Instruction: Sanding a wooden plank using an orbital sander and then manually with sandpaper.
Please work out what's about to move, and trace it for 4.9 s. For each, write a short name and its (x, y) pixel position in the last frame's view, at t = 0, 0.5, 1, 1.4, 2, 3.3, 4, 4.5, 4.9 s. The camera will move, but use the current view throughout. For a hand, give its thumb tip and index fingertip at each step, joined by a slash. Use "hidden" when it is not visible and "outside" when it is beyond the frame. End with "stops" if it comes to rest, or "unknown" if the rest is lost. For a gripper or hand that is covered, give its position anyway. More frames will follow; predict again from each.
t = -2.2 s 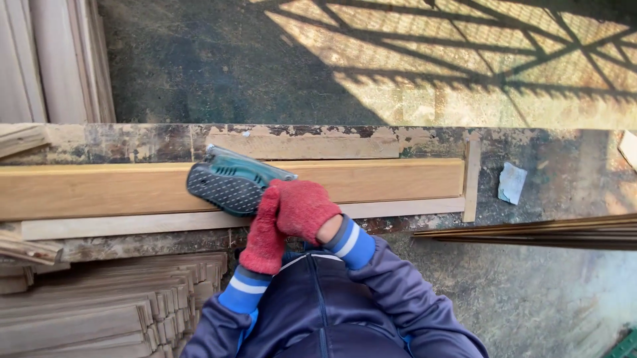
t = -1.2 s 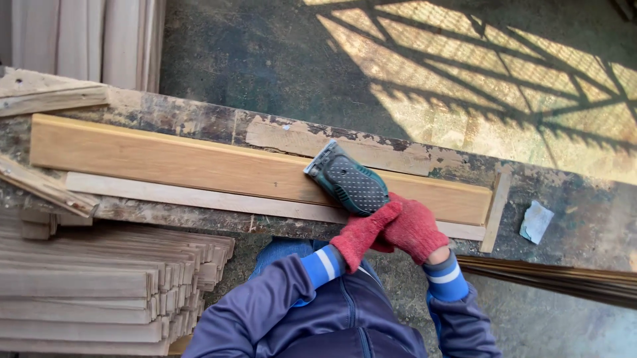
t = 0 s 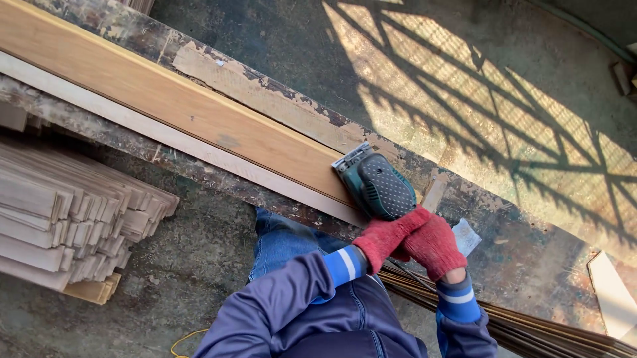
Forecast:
teal orbital sander: (376, 184) (362, 181) (305, 171) (357, 177) (422, 206) (536, 240) stops
small light blue sandpaper piece: (465, 238) (465, 238) (465, 238) (465, 238) (465, 238) (465, 238) (344, 221) (296, 204) (350, 191)
left hand: (428, 205)/(420, 218) (410, 199)/(403, 225) (342, 194)/(351, 188) (410, 208)/(409, 203) (487, 262)/(462, 245) (335, 190)/(334, 184) (315, 214)/(311, 188) (272, 213)/(276, 210) (144, 89)/(114, 68)
right hand: (400, 222)/(408, 225) (383, 224)/(394, 219) (334, 200)/(343, 201) (391, 214)/(392, 205) (439, 246)/(446, 251) (492, 241)/(516, 236) (355, 236)/(354, 231) (294, 204)/(305, 203) (328, 198)/(349, 180)

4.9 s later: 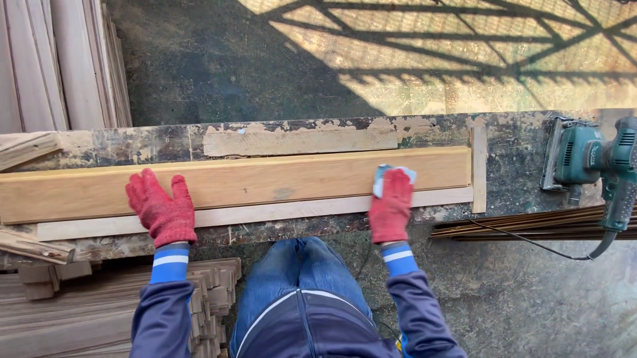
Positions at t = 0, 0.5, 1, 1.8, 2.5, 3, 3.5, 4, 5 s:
small light blue sandpaper piece: (394, 179) (407, 171) (417, 169) (348, 175) (421, 155) (376, 154) (275, 171) (250, 173) (268, 198)
left hand: (181, 175)/(147, 169) (191, 177)/(152, 167) (193, 177)/(155, 164) (197, 177)/(161, 164) (194, 175)/(158, 164) (195, 172)/(158, 159) (194, 171)/(158, 162) (194, 171)/(160, 160) (190, 176)/(155, 163)
right hand: (376, 194)/(389, 170) (381, 178)/(400, 162) (401, 178)/(414, 158) (346, 192)/(341, 167) (410, 166)/(413, 148) (368, 165)/(369, 144) (289, 188)/(265, 164) (250, 194)/(238, 168) (285, 205)/(260, 197)

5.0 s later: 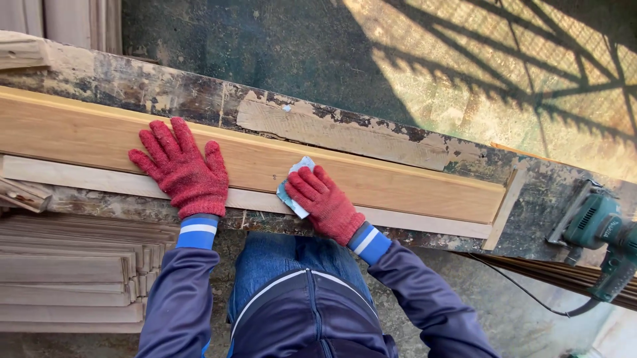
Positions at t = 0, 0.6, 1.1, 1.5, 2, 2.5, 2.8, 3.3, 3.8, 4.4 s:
small light blue sandpaper piece: (299, 186) (258, 156) (343, 150) (423, 188) (368, 149) (331, 155) (393, 173) (481, 209) (493, 189) (512, 186)
left hand: (214, 142)/(174, 118) (212, 143)/(174, 117) (203, 139)/(165, 114) (189, 96)/(152, 59) (182, 90)/(152, 44) (179, 84)/(147, 37) (179, 83)/(147, 34) (244, 91)/(217, 47) (311, 125)/(279, 85) (317, 131)/(289, 95)
right hand: (315, 198)/(291, 185) (257, 177)/(248, 150) (322, 158)/(336, 133) (403, 187)/(423, 176) (354, 152)/(371, 136) (316, 156)/(325, 151) (381, 170)/(396, 165) (469, 204)/(485, 202) (481, 189)/(489, 181) (489, 182)/(515, 173)

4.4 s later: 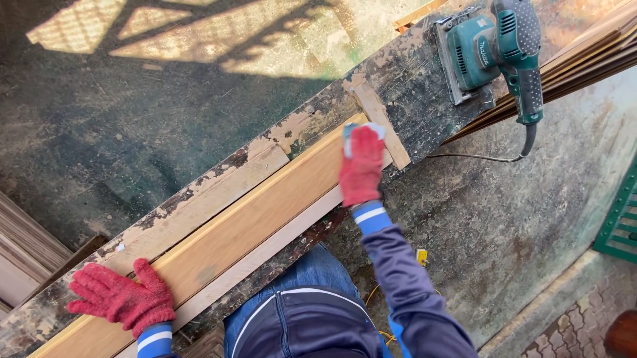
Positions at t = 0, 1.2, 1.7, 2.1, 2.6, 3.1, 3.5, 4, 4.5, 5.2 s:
small light blue sandpaper piece: (362, 137) (287, 213) (335, 181) (321, 190) (329, 170) (358, 144) (275, 207) (245, 221) (289, 219) (372, 145)
right hand: (345, 149)/(351, 128) (295, 226)/(275, 208) (337, 190)/(334, 168) (327, 200)/(314, 178) (328, 174)/(324, 159) (351, 144)/(355, 142) (288, 221)/(266, 203) (259, 241)/(233, 222) (298, 234)/(276, 216) (359, 156)/(363, 137)

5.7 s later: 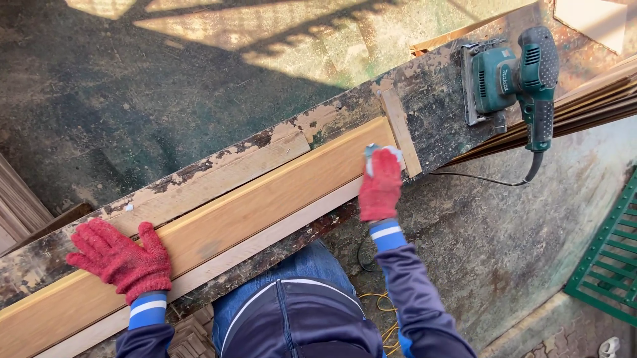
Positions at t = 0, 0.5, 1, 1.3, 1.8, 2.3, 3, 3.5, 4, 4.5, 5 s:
small light blue sandpaper piece: (383, 158) (374, 154) (262, 225) (112, 281) (5, 352) (30, 347) (33, 355) (36, 349) outside outside (6, 350)
left hand: (145, 225)/(90, 219) (142, 227)/(82, 220) (40, 295)/outside outside outside outside outside outside outside outside outside
right hand: (366, 165)/(377, 149) (361, 165)/(368, 147) (283, 232)/(247, 229) (122, 283)/(100, 288) (20, 350)/outside (36, 345)/(22, 355) (38, 350)/outside (47, 338)/outside outside outside (36, 355)/outside

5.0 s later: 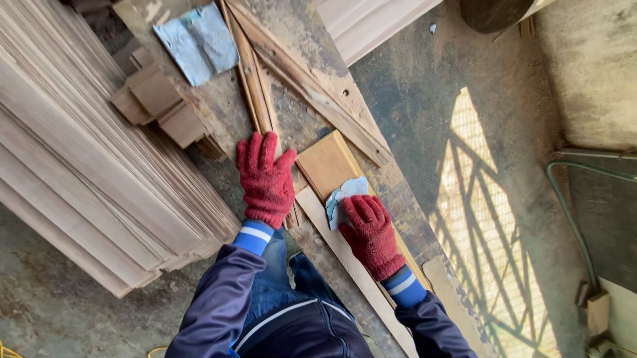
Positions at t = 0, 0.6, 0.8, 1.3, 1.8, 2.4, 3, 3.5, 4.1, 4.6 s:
small light blue sandpaper piece: (345, 200) (339, 189) (316, 140) (338, 163) (345, 199) (311, 152) (330, 139) (362, 205) (326, 182) (345, 214)
right hand: (337, 221)/(342, 199) (347, 195)/(331, 184) (322, 145)/(309, 133) (339, 171)/(330, 157) (352, 204)/(341, 195) (315, 158)/(303, 148) (331, 145)/(322, 130) (354, 206)/(355, 197) (327, 186)/(318, 175) (346, 219)/(339, 207)

